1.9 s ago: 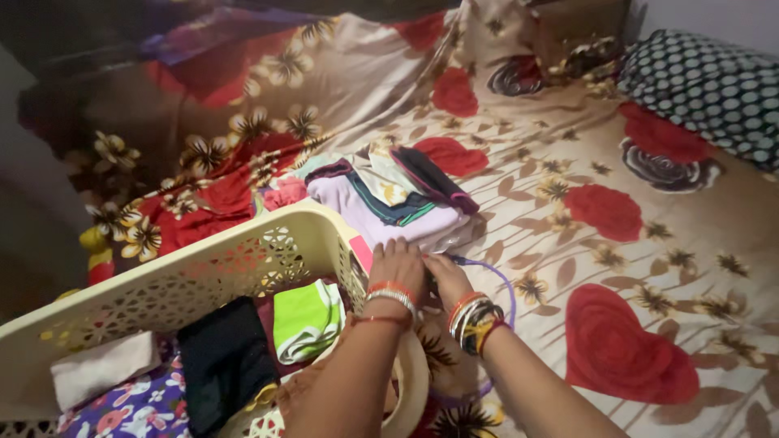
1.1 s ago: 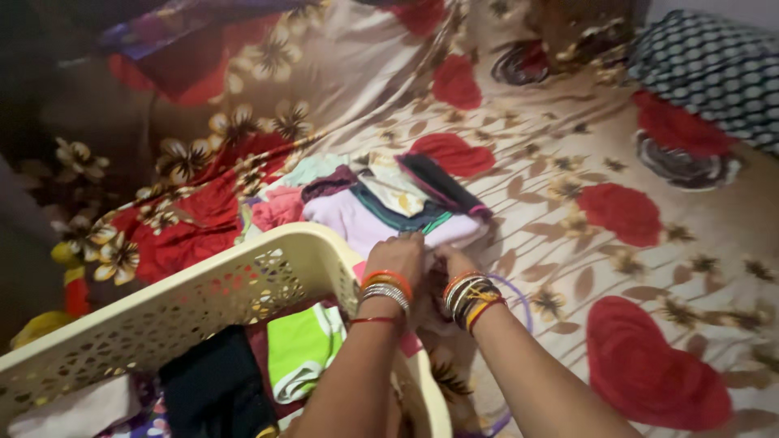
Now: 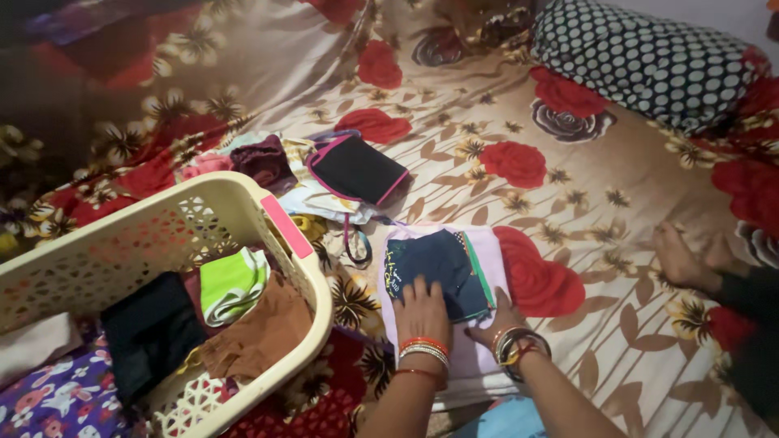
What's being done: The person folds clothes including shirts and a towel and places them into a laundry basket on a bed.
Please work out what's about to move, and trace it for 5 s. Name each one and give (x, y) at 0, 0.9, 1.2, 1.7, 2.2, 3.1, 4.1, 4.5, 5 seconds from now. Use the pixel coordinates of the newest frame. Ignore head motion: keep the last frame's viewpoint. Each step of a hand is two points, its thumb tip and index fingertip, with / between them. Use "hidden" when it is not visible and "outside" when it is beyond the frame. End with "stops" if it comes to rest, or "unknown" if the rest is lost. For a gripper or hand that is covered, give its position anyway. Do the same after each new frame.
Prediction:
folded lavender shirt: (450, 304) (456, 300) (444, 303) (440, 307) (443, 308) (443, 306) (433, 329) (413, 357) (318, 318)
navy shorts with green trim: (436, 275) (438, 189) (447, 294) (443, 291) (447, 295) (446, 288) (443, 296) (423, 293) (312, 241)
left hand: (438, 311)/(433, 283) (417, 227)/(411, 192) (436, 342)/(443, 301) (410, 335)/(395, 342) (388, 316)/(390, 324) (388, 312)/(407, 315) (418, 317)/(414, 300) (376, 278)/(391, 275) (237, 237)/(264, 230)
right hand: (471, 335)/(506, 289) (465, 352)/(501, 281) (479, 348)/(501, 289) (506, 305)/(513, 310) (495, 322)/(487, 322) (490, 314)/(485, 312) (474, 333)/(484, 294) (466, 321)/(470, 268) (375, 239)/(370, 212)

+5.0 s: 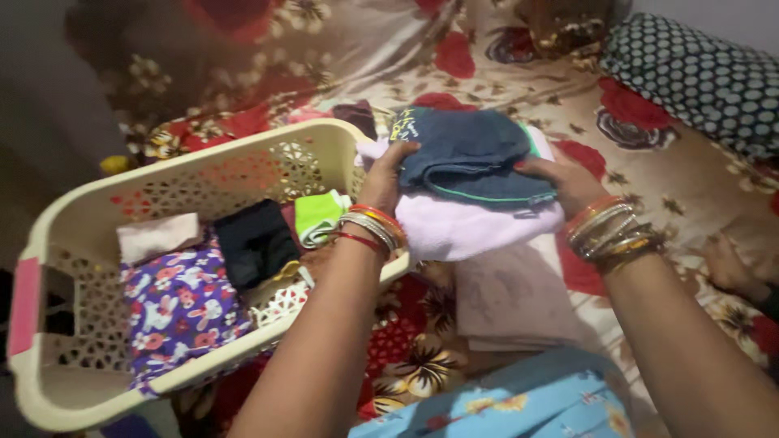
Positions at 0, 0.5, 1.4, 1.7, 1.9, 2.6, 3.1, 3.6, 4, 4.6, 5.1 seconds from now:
folded lavender shirt: (469, 213) (348, 194) (169, 231) (204, 290) (211, 296) (210, 295) (200, 292) (222, 279) (225, 283) (227, 304) (195, 290)
navy shorts with green trim: (469, 156) (337, 130) (141, 164) (207, 263) (212, 277) (213, 300) (198, 305) (204, 304) stops
left hand: (411, 143)/(426, 145) (270, 123)/(290, 125) (71, 176)/(89, 169) (161, 266)/(139, 268) (164, 286)/(125, 284) (162, 289)/(154, 277) (171, 304)/(166, 283) (159, 222)/(161, 219) (164, 207)/(168, 210) (150, 241)/(151, 240) (169, 287)/(132, 289)
right hand: (520, 162)/(509, 145) (392, 126)/(379, 115) (199, 172)/(198, 131) (231, 261)/(226, 233) (243, 279)/(245, 254) (235, 308)/(236, 283) (205, 324)/(180, 252) (157, 284)/(162, 248) (183, 257)/(175, 209) (217, 246)/(221, 233) (231, 290)/(260, 274)

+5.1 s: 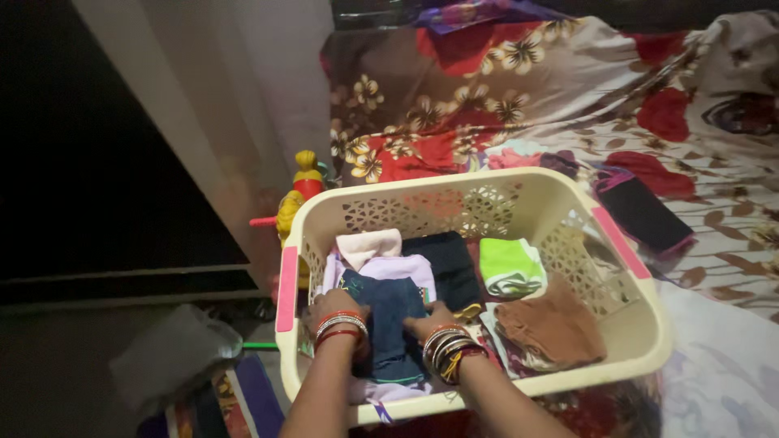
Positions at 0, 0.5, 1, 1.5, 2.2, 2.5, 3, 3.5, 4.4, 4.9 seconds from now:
navy shorts with green trim: (387, 326) (403, 313) (483, 252) (513, 219) (502, 261) (496, 262) (507, 253) (502, 258) stops
white towel with pink trim: (721, 359) (721, 359) (721, 359) (721, 359) (721, 359) (721, 359) (721, 359) (721, 359) (721, 359) (702, 396)
left hand: (369, 310)/(337, 301) (388, 295)/(374, 259) (485, 231)/(484, 207) (487, 196)/(479, 200) (468, 267)/(460, 235) (475, 272)/(451, 243) (478, 280)/(463, 255) (467, 267)/(459, 245) (647, 251)/(649, 225) (695, 378)/(669, 341)
right hand: (406, 323)/(428, 311) (425, 318)/(416, 313) (497, 263)/(498, 243) (541, 203)/(536, 208) (520, 292)/(509, 242) (524, 260)/(519, 252) (525, 201)/(522, 192) (518, 278)/(515, 265) (643, 256)/(634, 235) (749, 388)/(762, 366)

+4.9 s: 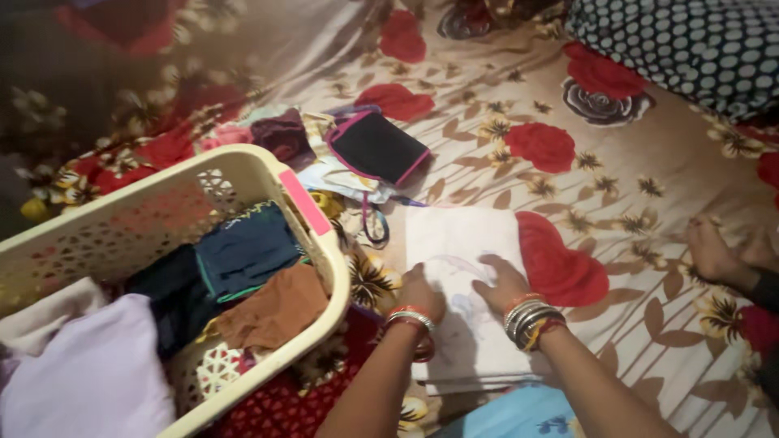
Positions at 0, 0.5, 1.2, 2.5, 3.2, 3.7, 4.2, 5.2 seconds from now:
white towel with pink trim: (467, 296) (471, 297) (475, 297) (487, 303) (489, 295) (485, 300) (514, 159) (458, 341)
left hand: (439, 292)/(419, 267) (433, 302)/(410, 296) (463, 296)/(428, 278) (469, 325)/(463, 290) (470, 287)/(465, 266) (457, 261)/(415, 249) (469, 181)/(451, 156) (413, 376)/(423, 369)
right hand: (475, 282)/(482, 258) (508, 306)/(522, 311) (533, 285)/(535, 277) (528, 284)/(541, 285) (536, 244)/(541, 230) (509, 258)/(533, 248) (567, 174)/(560, 164) (519, 360)/(497, 339)

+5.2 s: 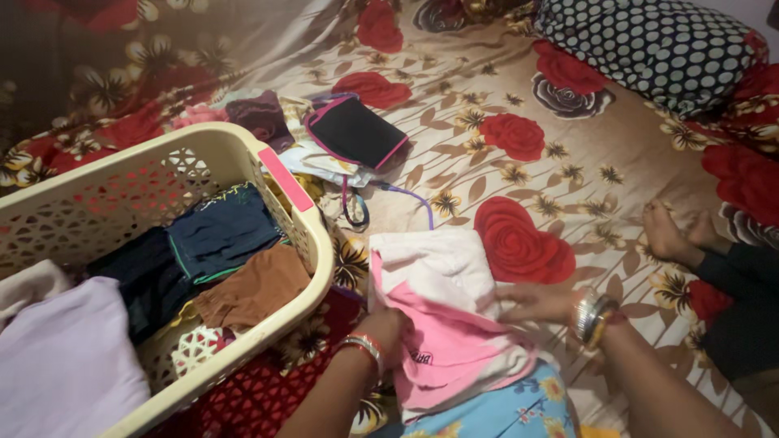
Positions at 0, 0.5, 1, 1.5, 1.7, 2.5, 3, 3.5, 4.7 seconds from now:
white towel with pink trim: (441, 314) (436, 317) (441, 312) (444, 312) (443, 319) (448, 321) (438, 266) (431, 261) (451, 264)
left hand: (397, 348)/(407, 342) (409, 287)/(386, 283) (414, 271)/(404, 248) (387, 261)/(392, 235) (411, 263)/(408, 244) (392, 371)/(416, 334) (400, 260)/(386, 241) (455, 278)/(446, 243) (420, 268)/(422, 219)
right hand: (499, 325)/(477, 308) (465, 379)/(464, 383) (418, 382)/(415, 324) (412, 358)/(409, 311) (432, 281)/(428, 255) (540, 371)/(503, 321) (477, 251)/(494, 242) (454, 245)/(456, 220) (483, 263)/(461, 210)

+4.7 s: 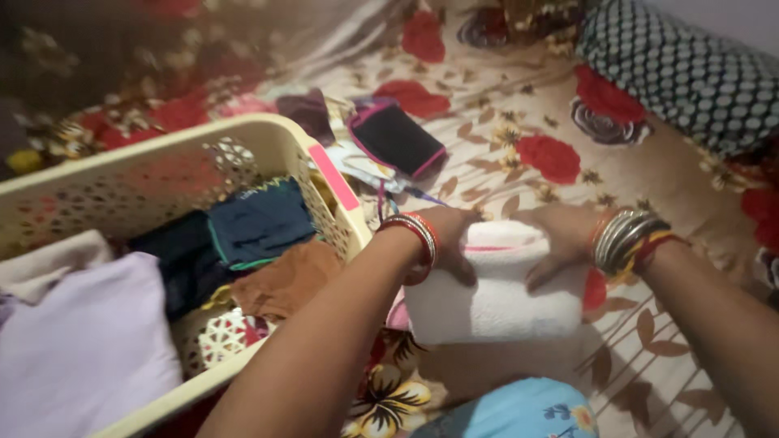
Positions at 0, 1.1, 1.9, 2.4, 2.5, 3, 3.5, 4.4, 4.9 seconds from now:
white towel with pink trim: (497, 286) (58, 237) (97, 381) (91, 371) (97, 374) (114, 367) (111, 365) (74, 385) (74, 385)
left hand: (465, 287)/(469, 235) outside (52, 430)/(66, 412) (70, 407)/(60, 350) outside/(58, 364) outside/(87, 351) (95, 399)/(92, 336) (234, 296)/(241, 262) (409, 289)/(412, 260)
right hand: (531, 289)/(510, 231) (68, 242)/(52, 171) (129, 437)/(122, 388) (98, 437)/(101, 371) (109, 429)/(101, 345) (122, 432)/(89, 323) (114, 397)/(137, 319) (261, 282)/(252, 260) (419, 275)/(415, 257)

